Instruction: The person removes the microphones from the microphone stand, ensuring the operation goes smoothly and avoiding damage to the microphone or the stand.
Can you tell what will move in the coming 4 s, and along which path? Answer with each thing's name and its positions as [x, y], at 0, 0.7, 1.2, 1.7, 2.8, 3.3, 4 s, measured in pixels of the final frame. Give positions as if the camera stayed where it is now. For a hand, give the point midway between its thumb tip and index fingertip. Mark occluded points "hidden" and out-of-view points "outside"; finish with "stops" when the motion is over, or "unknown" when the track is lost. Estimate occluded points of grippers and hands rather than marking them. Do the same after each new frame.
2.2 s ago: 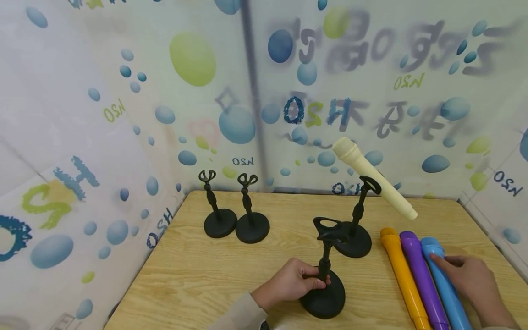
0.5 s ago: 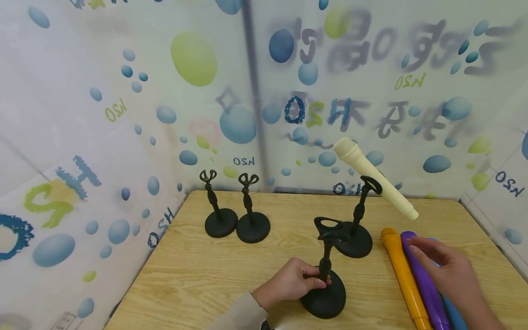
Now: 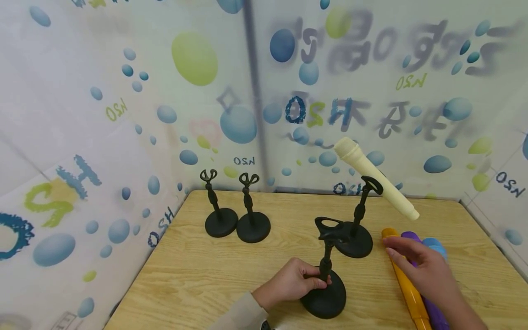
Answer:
right hand: [382, 246] [352, 247] [337, 251] [327, 255] [315, 264] [315, 263] [321, 260]

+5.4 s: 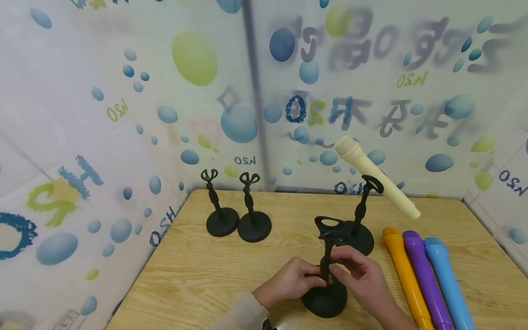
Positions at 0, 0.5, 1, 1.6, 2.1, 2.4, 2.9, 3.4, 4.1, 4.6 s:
right hand: [325, 260] [314, 261] [325, 262] [314, 261] [323, 255] [335, 241] [333, 234] [334, 241] [344, 244] [347, 245]

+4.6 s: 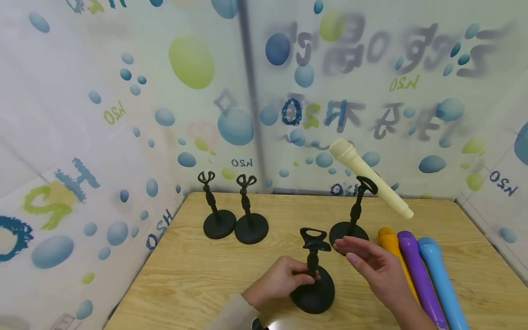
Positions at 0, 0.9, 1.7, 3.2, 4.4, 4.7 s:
black microphone stand: [313, 265] [274, 252] [226, 242] [195, 235] stops
left hand: [313, 279] [277, 264] [230, 253] [199, 242] [223, 254] [244, 254]
right hand: [342, 245] [320, 247] [298, 254] [293, 261] [314, 251] [325, 248]

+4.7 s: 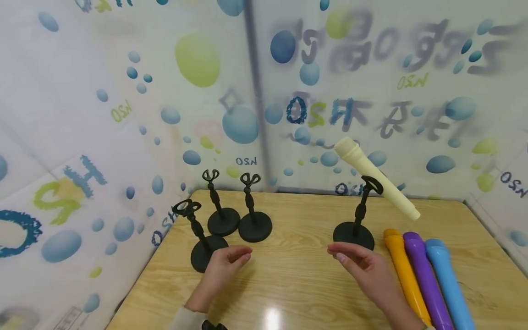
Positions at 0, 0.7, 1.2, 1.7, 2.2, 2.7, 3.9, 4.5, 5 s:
black microphone stand: [360, 215] [360, 215] [360, 215] [360, 215] [360, 215] [359, 217] [349, 238] [336, 250] [332, 258]
cream microphone: [376, 176] [376, 176] [376, 176] [376, 176] [376, 176] [375, 177] [364, 197] [347, 209] [341, 215]
left hand: [247, 252] [291, 253] [321, 245] [348, 232] [352, 227] [355, 225] [347, 244] [335, 255] [331, 263]
right hand: [329, 248] [345, 251] [347, 253] [348, 256] [352, 258] [352, 260] [346, 262] [342, 263] [351, 266]

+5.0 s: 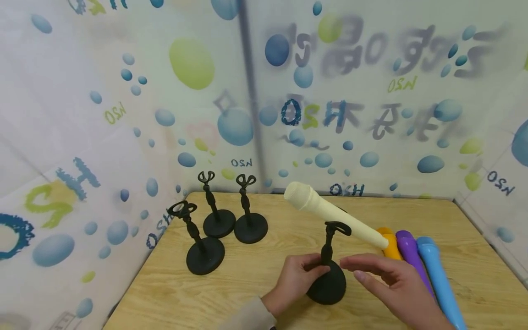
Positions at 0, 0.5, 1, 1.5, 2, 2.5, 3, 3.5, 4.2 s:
black microphone stand: [327, 257] [329, 260] [332, 264] [337, 266] stops
cream microphone: [335, 214] [338, 219] [343, 223] [348, 224] [352, 224] [352, 224] [348, 224] [347, 224] [343, 222]
left hand: [326, 262] [329, 267] [332, 273] [338, 274] [341, 275] [340, 276] [341, 278] stops
right hand: [346, 264] [369, 245] [360, 223] [341, 216] [328, 216] [323, 216] [320, 217] [317, 217] [313, 215]

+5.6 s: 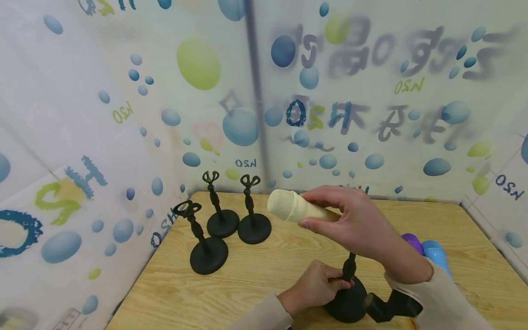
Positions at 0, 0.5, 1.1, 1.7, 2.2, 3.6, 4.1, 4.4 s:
cream microphone: [328, 217] [323, 216] [312, 216] [299, 219] [310, 214] [392, 220] [408, 233] [414, 242]
right hand: [295, 212] [289, 211] [275, 211] [256, 216] [267, 210] [359, 201] [380, 208] [385, 213]

